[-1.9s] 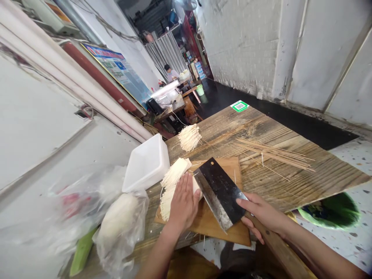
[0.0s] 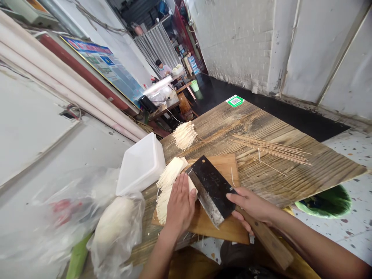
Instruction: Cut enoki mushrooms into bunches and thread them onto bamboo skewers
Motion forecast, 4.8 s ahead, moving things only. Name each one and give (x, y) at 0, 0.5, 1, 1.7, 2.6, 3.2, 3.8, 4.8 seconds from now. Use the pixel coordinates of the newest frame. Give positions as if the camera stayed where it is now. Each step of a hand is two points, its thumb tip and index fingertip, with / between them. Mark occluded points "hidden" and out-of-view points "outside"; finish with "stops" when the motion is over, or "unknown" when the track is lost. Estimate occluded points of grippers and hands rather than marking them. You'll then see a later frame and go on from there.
cleaver with wooden handle: (214, 191) (205, 189) (196, 191) (95, 229) (191, 160) (213, 188) (212, 188) (214, 191)
flat bunch of enoki mushrooms: hidden (173, 199) (171, 202) (83, 231) (170, 170) stops
left hand: (192, 191)/(188, 173) (191, 190)/(186, 173) (192, 189)/(186, 175) (108, 216)/(61, 193) (183, 162)/(180, 157) (191, 190)/(183, 176) (194, 191)/(184, 174) (194, 192)/(185, 175)
right hand: (224, 196)/(232, 206) (215, 197)/(219, 207) (205, 199)/(208, 210) (118, 261)/(124, 270) (192, 160)/(194, 162) (224, 193)/(229, 198) (225, 192)/(231, 200) (228, 196)/(233, 203)

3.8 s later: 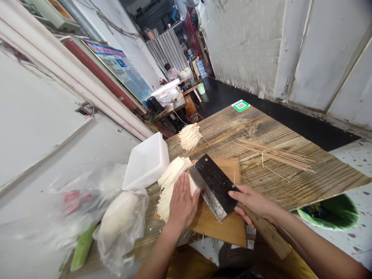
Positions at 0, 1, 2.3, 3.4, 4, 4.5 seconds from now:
cleaver with wooden handle: (215, 188) (217, 191) (217, 193) (212, 194) (195, 188) (187, 194)
flat bunch of enoki mushrooms: hidden hidden hidden (176, 196) (171, 198) (164, 207)
left hand: (196, 191)/(188, 173) (197, 191)/(189, 174) (196, 191)/(189, 175) (194, 191)/(189, 175) (192, 187)/(186, 174) (186, 191)/(178, 174)
right hand: (227, 193)/(232, 201) (230, 196)/(234, 204) (230, 198)/(235, 208) (219, 199)/(223, 212) (201, 200)/(201, 208) (190, 212)/(194, 216)

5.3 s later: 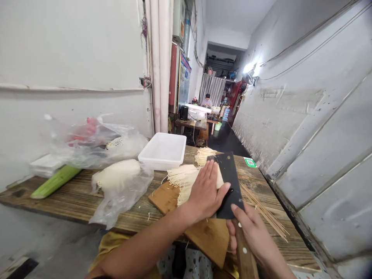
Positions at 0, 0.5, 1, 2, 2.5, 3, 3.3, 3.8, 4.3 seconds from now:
cleaver with wooden handle: (228, 186) (202, 171) (219, 175) (236, 213) (235, 220) (235, 221) (234, 219) (235, 222) (233, 218)
flat bunch of enoki mushrooms: (202, 182) (184, 171) (181, 173) stops
left hand: (227, 183)/(218, 163) (201, 167)/(196, 160) (195, 170)/(193, 164) (211, 204)/(213, 188) (210, 206)/(216, 190) stops
right hand: (228, 203)/(230, 216) (200, 176)/(197, 178) (221, 181)/(218, 184) (245, 224)/(244, 230) (245, 232)/(244, 240) (245, 233)/(245, 242) (243, 232)/(244, 244) (244, 234)/(242, 248) (240, 233)/(242, 244)

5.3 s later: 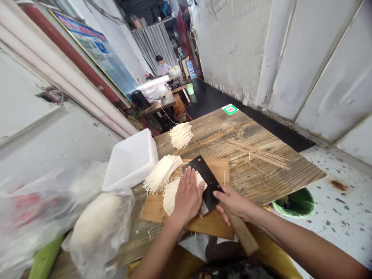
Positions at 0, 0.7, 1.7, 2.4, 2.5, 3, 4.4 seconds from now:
cleaver with wooden handle: (206, 183) (149, 161) (198, 152) (228, 188) stops
flat bunch of enoki mushrooms: (181, 192) (120, 192) (160, 175) stops
left hand: (202, 184)/(194, 170) (156, 166)/(137, 136) (174, 165)/(165, 159) (204, 186)/(197, 168) stops
right hand: (213, 195)/(218, 204) (167, 187)/(172, 199) (207, 161)/(210, 166) (242, 195)/(245, 201) (243, 195)/(245, 202) (243, 195)/(248, 205) (238, 198)/(245, 208)

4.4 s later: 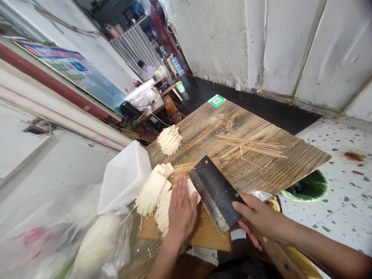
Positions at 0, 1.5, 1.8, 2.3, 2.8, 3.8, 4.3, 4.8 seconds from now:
cleaver with wooden handle: (216, 194) (195, 202) (171, 208) (46, 234) (149, 185) (222, 193) (223, 195) (224, 197)
flat bunch of enoki mushrooms: (174, 205) (171, 208) (156, 214) (53, 234) (142, 196) (150, 194) stops
left hand: (193, 194)/(186, 177) (192, 193)/(183, 177) (170, 198)/(153, 179) (64, 209)/(49, 178) (151, 180)/(143, 171) (199, 194)/(189, 176) (199, 195)/(190, 177) unknown
right hand: (227, 205)/(237, 215) (203, 211)/(206, 222) (180, 233)/(188, 241) (62, 266)/(91, 265) (151, 192)/(156, 198) (236, 199)/(244, 207) (239, 203)/(245, 210) (240, 204)/(246, 213)

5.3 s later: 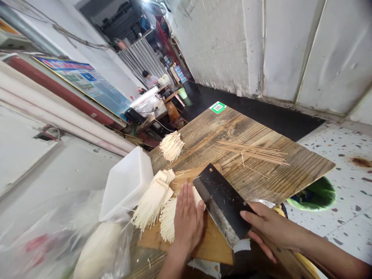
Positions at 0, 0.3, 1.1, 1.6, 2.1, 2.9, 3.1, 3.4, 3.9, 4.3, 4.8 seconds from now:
cleaver with wooden handle: (223, 204) (218, 200) (210, 207) (189, 206) (179, 213) (124, 213) (142, 203) (171, 180) (231, 195) (235, 197) (237, 198)
flat bunch of enoki mushrooms: hidden hidden (177, 216) (165, 221) (171, 224) (93, 239) (128, 218) (149, 199) (149, 204) stops
left hand: (199, 204)/(192, 185) (200, 204)/(192, 185) (199, 202)/(191, 184) (190, 202)/(179, 181) (185, 216)/(169, 189) (133, 206)/(112, 188) (152, 193)/(142, 181) (165, 185)/(152, 178) (199, 196)/(188, 178) (213, 197)/(202, 177) (213, 198)/(202, 178)
right hand: (238, 214)/(247, 224) (230, 211)/(237, 221) (218, 219)/(226, 229) (197, 231)/(206, 238) (188, 247)/(192, 246) (130, 239)/(145, 226) (146, 219)/(155, 211) (180, 199)/(191, 195) (247, 207)/(256, 213) (249, 204)/(259, 214) (253, 206)/(262, 219)

